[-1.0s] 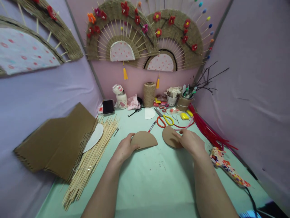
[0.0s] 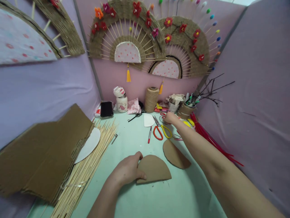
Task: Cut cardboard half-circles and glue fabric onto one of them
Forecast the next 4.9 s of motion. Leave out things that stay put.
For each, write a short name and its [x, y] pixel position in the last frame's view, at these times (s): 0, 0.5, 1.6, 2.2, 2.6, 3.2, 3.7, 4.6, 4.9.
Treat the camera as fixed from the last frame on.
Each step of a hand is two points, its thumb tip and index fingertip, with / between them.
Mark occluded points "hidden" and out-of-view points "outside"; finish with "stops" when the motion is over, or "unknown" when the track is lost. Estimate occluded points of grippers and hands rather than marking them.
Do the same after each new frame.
clear plastic protractor: hidden hidden hidden [162, 110] [167, 105] [151, 164] [149, 166] [149, 170] [149, 170]
small red scissors: [164, 115] [164, 116] [171, 117] [173, 121] stops
left hand: [145, 178]/[143, 163] [145, 178]/[143, 163] [145, 178]/[142, 163] [145, 178]/[142, 163] [145, 179]/[143, 163] [137, 171]/[136, 155] [144, 181]/[152, 157] [146, 181]/[154, 159] [140, 177]/[142, 152]
right hand: [163, 120]/[164, 118] [163, 118]/[164, 116] [165, 118]/[165, 116] [163, 113]/[163, 111] [171, 109]/[167, 105] [154, 159]/[150, 157] [158, 175]/[148, 163] [159, 175]/[148, 167] [159, 176]/[149, 167]

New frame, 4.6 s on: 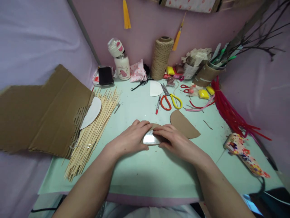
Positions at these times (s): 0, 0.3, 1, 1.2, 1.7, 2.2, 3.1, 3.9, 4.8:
clear plastic protractor: [152, 137] [152, 137] [154, 137] [153, 135] [158, 125] [172, 116] stops
bunch of dark twigs: [254, 39] [254, 39] [254, 39] [254, 39] [254, 39] [254, 39] [254, 39] [271, 18] [251, 34]
left hand: [148, 146]/[157, 128] [142, 143]/[145, 121] [148, 137]/[146, 126] [151, 140]/[148, 124] [148, 142]/[151, 118] [146, 143]/[149, 118] [147, 143]/[152, 120] stops
right hand: [163, 142]/[151, 135] [162, 143]/[152, 135] [161, 141]/[159, 128] [162, 139]/[158, 128] [168, 128]/[164, 121] [181, 116]/[183, 110] [227, 56]/[230, 53] [220, 48]/[219, 50] [219, 49]/[225, 47]

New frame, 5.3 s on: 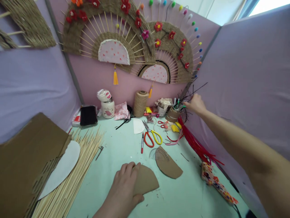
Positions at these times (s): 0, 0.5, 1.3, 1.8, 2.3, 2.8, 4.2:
bunch of dark twigs: [192, 94] [189, 99] [189, 94] [187, 93] [186, 91] [188, 91] [188, 91]
right hand: [183, 102]/[191, 98] [185, 114]/[187, 113] [190, 83]/[191, 79] unknown

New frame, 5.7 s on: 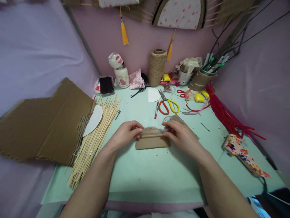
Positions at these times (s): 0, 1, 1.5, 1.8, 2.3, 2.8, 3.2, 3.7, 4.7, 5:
clear plastic ruler: [153, 131] [154, 124] [155, 122] [155, 124] [153, 144] [153, 146] stops
left hand: [144, 129]/[144, 129] [141, 118]/[138, 112] [142, 119]/[136, 109] [146, 123]/[141, 116] [132, 133]/[137, 123] [136, 154]/[146, 133] [138, 152]/[148, 132] [150, 158]/[152, 143] [155, 156]/[157, 148] [154, 157]/[156, 148]
right hand: [165, 131]/[162, 127] [167, 124]/[165, 126] [170, 123]/[166, 121] [162, 131]/[165, 118] [162, 145]/[156, 141] [160, 149]/[154, 144] [160, 151]/[154, 146] [157, 150]/[152, 147] [160, 152]/[154, 145] [160, 153]/[154, 147]

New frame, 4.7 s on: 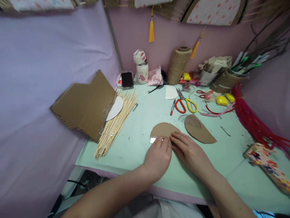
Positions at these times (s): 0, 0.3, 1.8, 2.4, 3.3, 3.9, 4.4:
right hand: [174, 145]/[168, 138] [174, 145]/[168, 139] [173, 146]/[169, 139] [173, 146]/[168, 139] [187, 147]/[183, 143] stops

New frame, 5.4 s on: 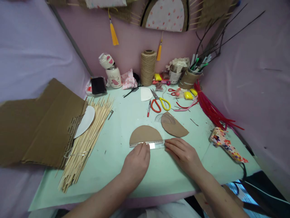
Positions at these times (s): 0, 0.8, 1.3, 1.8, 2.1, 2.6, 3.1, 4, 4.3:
red pen: [149, 108] [149, 108] [149, 108] [149, 108] [149, 108] [151, 112] [160, 105] [169, 119] [168, 121]
left hand: [143, 152]/[148, 145] [143, 152]/[148, 145] [142, 152]/[147, 148] [141, 153]/[146, 152] [141, 152]/[146, 151] [141, 152]/[146, 151] [142, 152]/[147, 150] [143, 152]/[148, 149] [143, 152]/[148, 147]
right hand: [168, 148]/[163, 145] [169, 148]/[163, 145] [169, 147]/[162, 145] [168, 148]/[163, 145] [158, 115]/[155, 115] [149, 111]/[149, 112] [158, 102]/[158, 103] [164, 117]/[165, 120] [162, 119]/[163, 123]

